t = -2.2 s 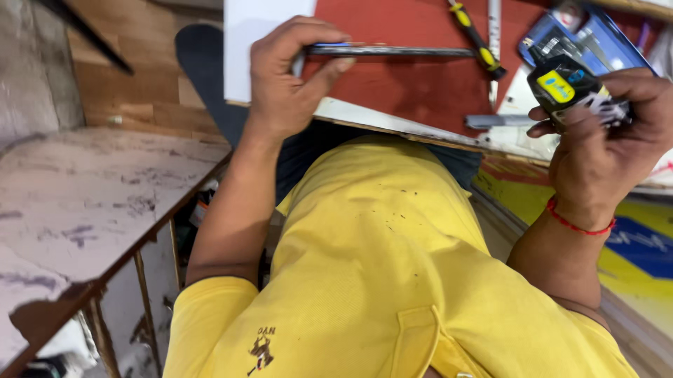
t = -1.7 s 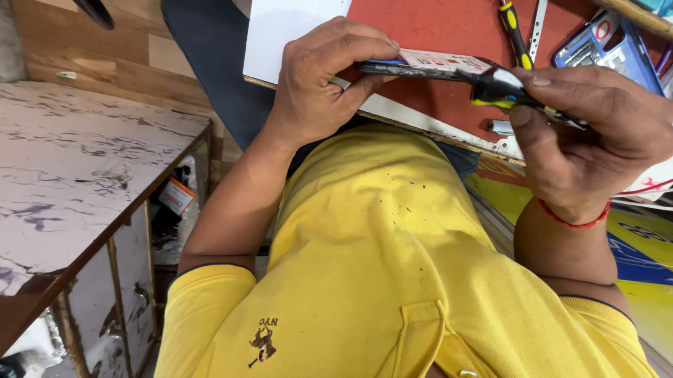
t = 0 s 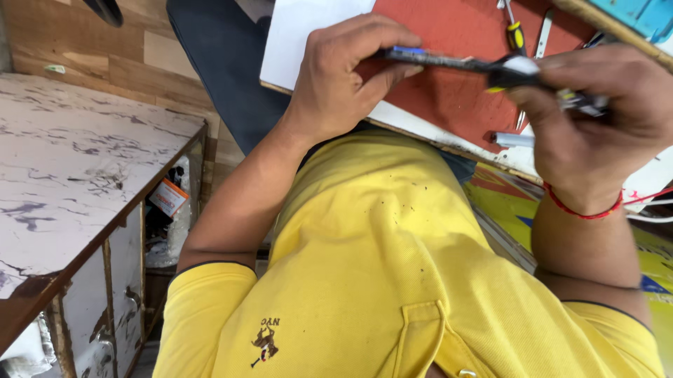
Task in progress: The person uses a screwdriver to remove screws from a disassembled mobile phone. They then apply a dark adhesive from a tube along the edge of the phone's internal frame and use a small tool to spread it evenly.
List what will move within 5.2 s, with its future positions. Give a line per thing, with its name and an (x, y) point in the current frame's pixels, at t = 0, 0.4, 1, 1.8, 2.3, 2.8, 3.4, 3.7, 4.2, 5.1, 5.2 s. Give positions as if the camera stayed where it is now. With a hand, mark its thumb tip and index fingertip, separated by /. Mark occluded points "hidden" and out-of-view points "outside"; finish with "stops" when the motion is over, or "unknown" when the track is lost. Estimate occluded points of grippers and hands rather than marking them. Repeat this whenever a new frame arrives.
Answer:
disassembled black smartphone: (454, 62) (457, 3) (437, 10) (458, 22) (458, 22) (458, 22) (443, 21) (440, 9) (431, 55) (426, 56) (426, 55)
black and white adhesive tube: (542, 84) (615, 85) (579, 93) (521, 110) (522, 117) (529, 117) (557, 91) (550, 84) (469, 72) (443, 66) (442, 66)
left hand: (413, 66)/(414, 39) (406, 1)/outside (393, 10)/outside (476, 104)/(481, 93) (466, 111)/(453, 107) (362, 37)/(367, 38) (392, 3)/outside (392, 25)/(376, 1) (402, 63)/(399, 15) (404, 66)/(404, 18) (405, 67)/(405, 18)
right hand: (527, 100)/(555, 87) (582, 98)/(627, 86) (551, 99)/(585, 89) (509, 116)/(528, 103) (507, 126)/(532, 105) (514, 124)/(543, 102) (536, 101)/(569, 84) (526, 93)/(554, 77) (477, 77)/(486, 79) (480, 67)/(458, 76) (478, 67)/(456, 76)

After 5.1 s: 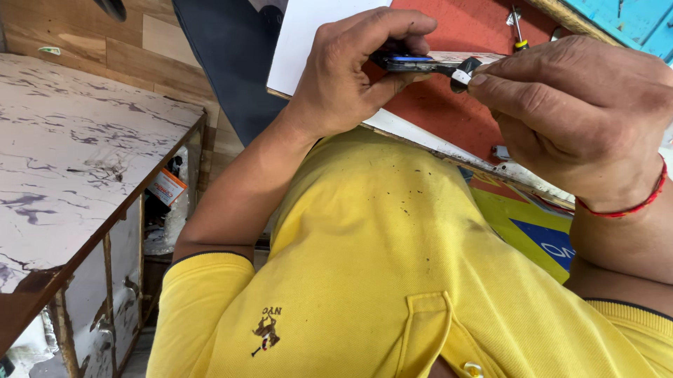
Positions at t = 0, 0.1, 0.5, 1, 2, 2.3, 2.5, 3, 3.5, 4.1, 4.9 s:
black and white adhesive tube: (470, 75) (469, 75) (471, 74) (463, 74) (476, 71) (486, 74) (476, 73) (498, 74) (492, 74) (498, 72) (504, 72)
right hand: (508, 77)/(487, 86) (506, 77)/(484, 86) (512, 79)/(491, 88) (498, 78)/(484, 82) (517, 77)/(501, 82) (521, 78)/(506, 85) (514, 78)/(503, 82) (527, 82)/(521, 83) (534, 74)/(523, 82) (537, 79)/(528, 83) (541, 77)/(529, 80)

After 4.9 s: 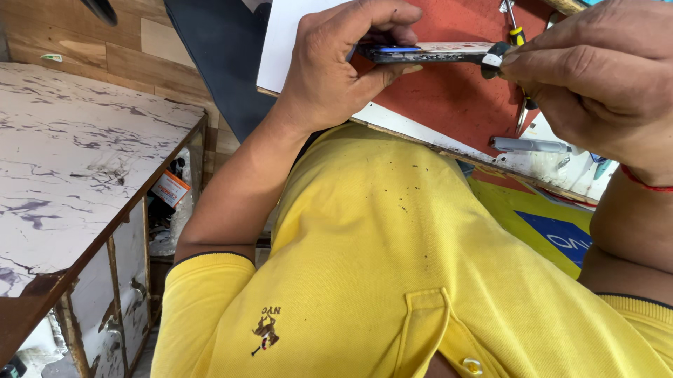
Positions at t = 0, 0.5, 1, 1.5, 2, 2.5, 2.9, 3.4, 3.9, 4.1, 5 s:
disassembled black smartphone: (446, 53) (450, 54) (455, 52) (430, 51) (442, 67) (435, 65) (439, 50) stops
black and white adhesive tube: (495, 61) (545, 119) (505, 76) stops
left hand: (417, 63)/(415, 13) (414, 64)/(411, 15) (426, 57)/(424, 1) (460, 135)/(415, 47) (390, 131)/(432, 53) (380, 84)/(433, 46) (390, 59)/(421, 41) (400, 64)/(428, 49) (410, 59)/(434, 45) stops
right hand: (530, 63)/(517, 66) (532, 123)/(540, 100) (506, 91)/(537, 57) (441, 105)/(459, 81) (497, 86)/(551, 45) (479, 61)/(488, 35) (484, 51)/(479, 56) (475, 52)/(470, 46) (480, 47)/(470, 46) (484, 48)/(472, 47) (483, 60)/(469, 45)

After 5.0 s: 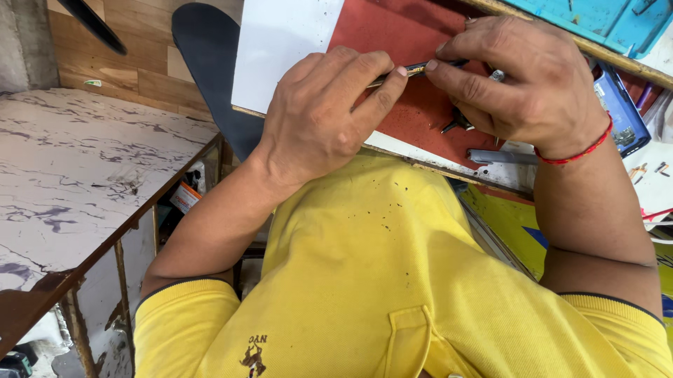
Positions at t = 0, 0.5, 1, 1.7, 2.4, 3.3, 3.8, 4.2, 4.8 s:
right hand: (453, 83)/(436, 70) (459, 59)/(464, 49) (444, 54)/(462, 54) (445, 65)/(466, 40) (448, 68)/(429, 71) (438, 78)/(434, 77) (448, 74)/(450, 66) (429, 62)/(433, 62) (443, 57)/(444, 50)

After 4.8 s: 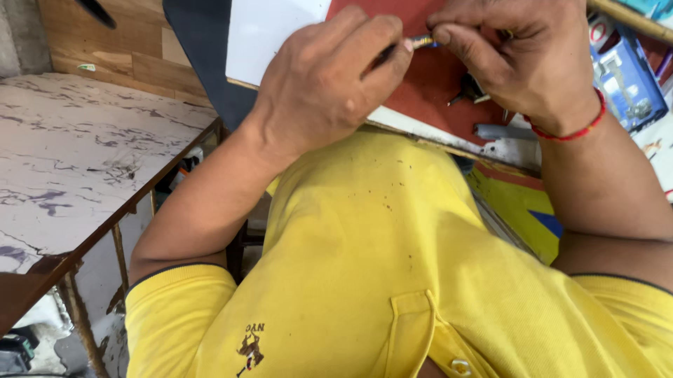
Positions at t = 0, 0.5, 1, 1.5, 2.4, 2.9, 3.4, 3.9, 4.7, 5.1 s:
disassembled black smartphone: (415, 43) (412, 36) (408, 37) (391, 44) (396, 58) (402, 44) (405, 41) (407, 39) (407, 28) (407, 34)
stained white tissue: hidden hidden hidden hidden hidden (505, 35) (437, 119) (423, 68) hidden hidden
left hand: (384, 53)/(393, 45) (383, 50)/(392, 38) (386, 47)/(389, 33) (385, 52)/(386, 6) (384, 67)/(375, 16) (387, 55)/outside (383, 51)/outside (383, 55)/outside (377, 45)/(379, 16) (375, 44)/(381, 25)
right hand: (447, 26)/(447, 19) (450, 39)/(445, 16) (454, 44)/(452, 17) (431, 46)/(432, 39) outside (540, 73)/(563, 63) (436, 103)/(432, 92) (416, 63)/(430, 56) (475, 56)/(459, 50) (473, 38)/(447, 35)

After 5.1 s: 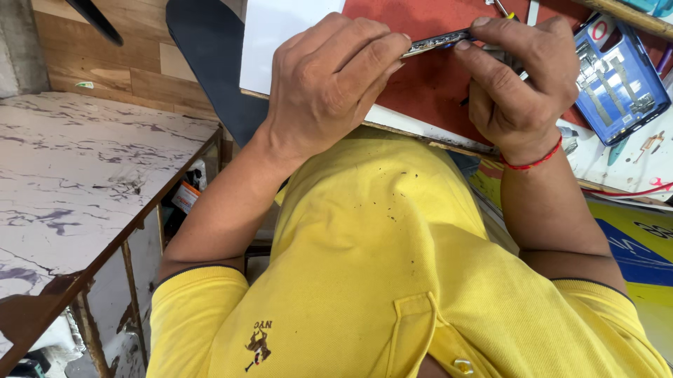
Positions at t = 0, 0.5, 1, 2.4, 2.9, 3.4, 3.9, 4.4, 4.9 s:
disassembled black smartphone: (423, 46) (421, 48) (431, 50) stops
black and white adhesive tube: (505, 63) (505, 63) (505, 63) (517, 70) (588, 80) (525, 75) (501, 70) (487, 71) (496, 69)
left hand: (392, 56)/(400, 39) (394, 59)/(403, 42) (411, 57)/(415, 45) (424, 64)/(421, 53) (419, 64)/(416, 50) (404, 56)/(418, 45) (402, 57)/(419, 43) stops
right hand: (485, 48)/(461, 47) (483, 50)/(458, 41) (476, 60)/(457, 46) (511, 83)/(555, 65) (564, 84)/(615, 59) (505, 85)/(534, 74) (497, 76)/(509, 71) (503, 77)/(516, 68) (508, 77)/(519, 65)

